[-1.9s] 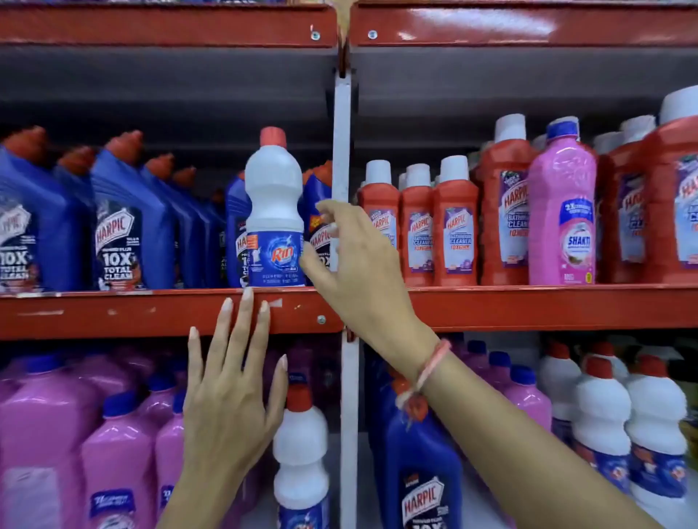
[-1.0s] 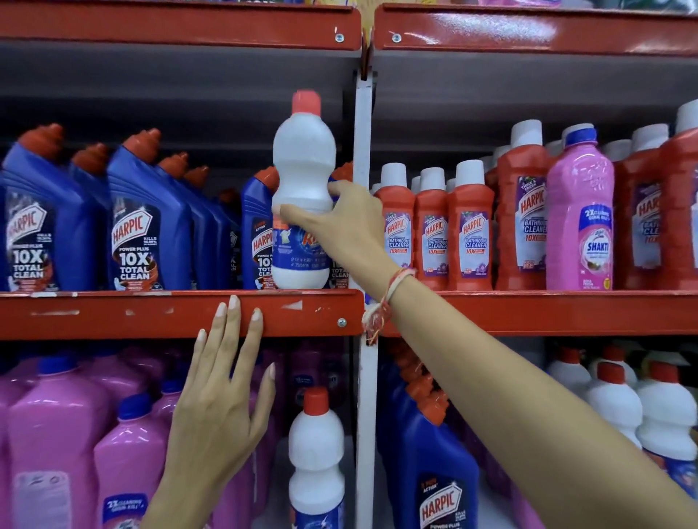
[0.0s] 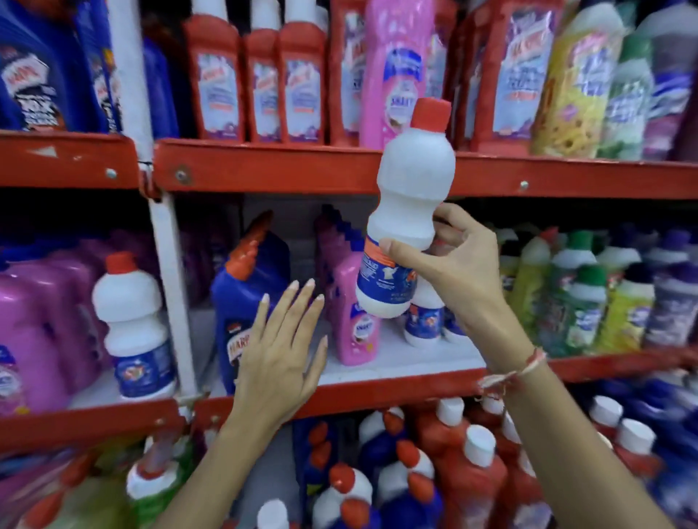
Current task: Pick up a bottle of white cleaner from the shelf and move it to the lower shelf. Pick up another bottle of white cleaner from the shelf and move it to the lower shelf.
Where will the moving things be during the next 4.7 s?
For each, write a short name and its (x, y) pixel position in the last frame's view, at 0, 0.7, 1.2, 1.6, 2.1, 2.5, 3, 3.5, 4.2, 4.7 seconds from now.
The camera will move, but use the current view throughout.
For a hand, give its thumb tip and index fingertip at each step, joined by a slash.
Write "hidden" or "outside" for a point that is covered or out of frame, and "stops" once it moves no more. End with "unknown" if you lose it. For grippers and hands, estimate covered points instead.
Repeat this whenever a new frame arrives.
white cleaner bottle with red cap: (406, 213) (467, 296) (483, 304) (487, 305) stops
white cleaner bottle with red cap: (133, 328) (133, 328) (133, 328) (133, 328) (133, 328) (133, 328) (133, 328) (118, 326) (225, 309) (425, 303)
left hand: (321, 333)/(315, 294) (348, 389)/(332, 356) (348, 391)/(330, 358) (343, 405)/(332, 371) (195, 430)/(199, 396) (103, 433)/(107, 409) (84, 446)/(100, 414) (85, 446)/(103, 409) (141, 424)/(151, 395) (343, 389)/(341, 372)
right hand: (388, 251)/(411, 218) (451, 321)/(473, 294) (475, 328)/(489, 302) (474, 325)/(504, 293) (342, 338)/(350, 311) (174, 358)/(178, 328) (95, 346)/(159, 304) (85, 324)/(144, 323) (211, 319)/(225, 293) (405, 310)/(420, 283)

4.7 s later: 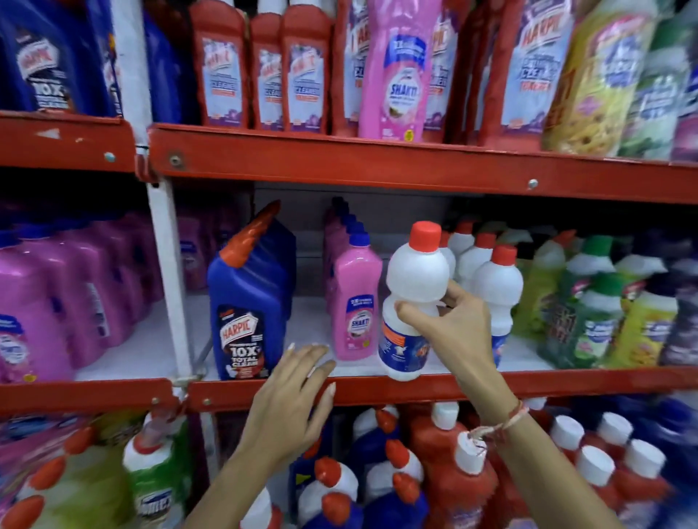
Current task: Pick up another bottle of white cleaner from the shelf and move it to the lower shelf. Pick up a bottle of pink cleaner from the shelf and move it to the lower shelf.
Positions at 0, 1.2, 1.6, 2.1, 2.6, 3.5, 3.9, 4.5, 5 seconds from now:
white cleaner bottle with red cap: (414, 302) (443, 311) stops
pink Shakti cleaner bottle with blue cap: (399, 60) (399, 60) (399, 60) (399, 60) (397, 45) (421, 198) (377, 284) (372, 309) (379, 309)
left hand: (329, 383)/(331, 366) (363, 338)/(355, 313) (358, 305)/(349, 280) (344, 218)/(341, 176) (305, 210)/(302, 168) (302, 231)/(297, 183) (300, 234)/(295, 186) (312, 255)/(311, 208) (404, 293)/(407, 274)
right hand: (396, 308)/(412, 281) (428, 309)/(454, 256) (436, 305)/(453, 255) (444, 157)/(468, 121) (352, 89)/(438, 32) (385, 234)/(445, 194) (350, 309)/(397, 274) (349, 336)/(390, 298) (486, 309)/(488, 298)

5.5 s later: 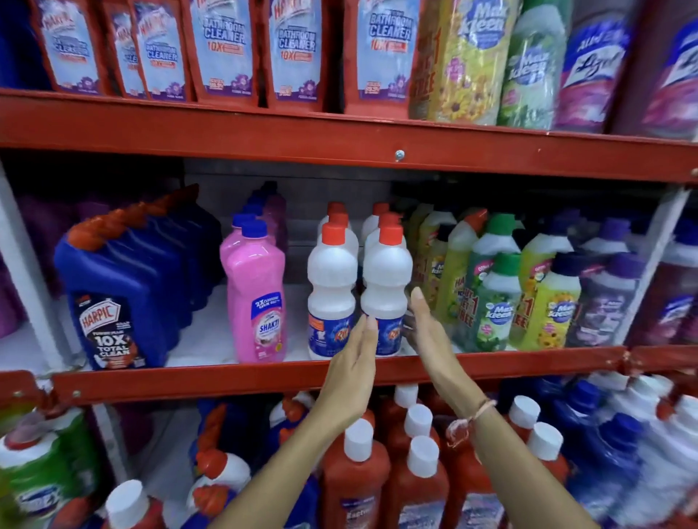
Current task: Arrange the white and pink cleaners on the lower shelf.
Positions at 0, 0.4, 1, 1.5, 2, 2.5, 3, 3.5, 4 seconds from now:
pink Shakti cleaner bottle with blue cap: (256, 292) (256, 292) (256, 292) (256, 292) (256, 292) (256, 292) (256, 292) (237, 293) (242, 294)
left hand: (377, 320)/(373, 306) (369, 302)/(389, 308) (362, 304)/(376, 305) (294, 315)/(301, 302) (308, 304)/(327, 300) (303, 308)/(324, 300) (209, 322)/(225, 307) (200, 310)/(239, 316) (207, 322)/(233, 314)
right hand: (409, 290)/(382, 295) (432, 291)/(404, 294) (433, 292)/(400, 320) (350, 297)/(341, 287) (367, 301)/(343, 292) (364, 304)/(342, 328) (278, 301)/(286, 303) (269, 304)/(250, 337) (264, 326)/(261, 338)

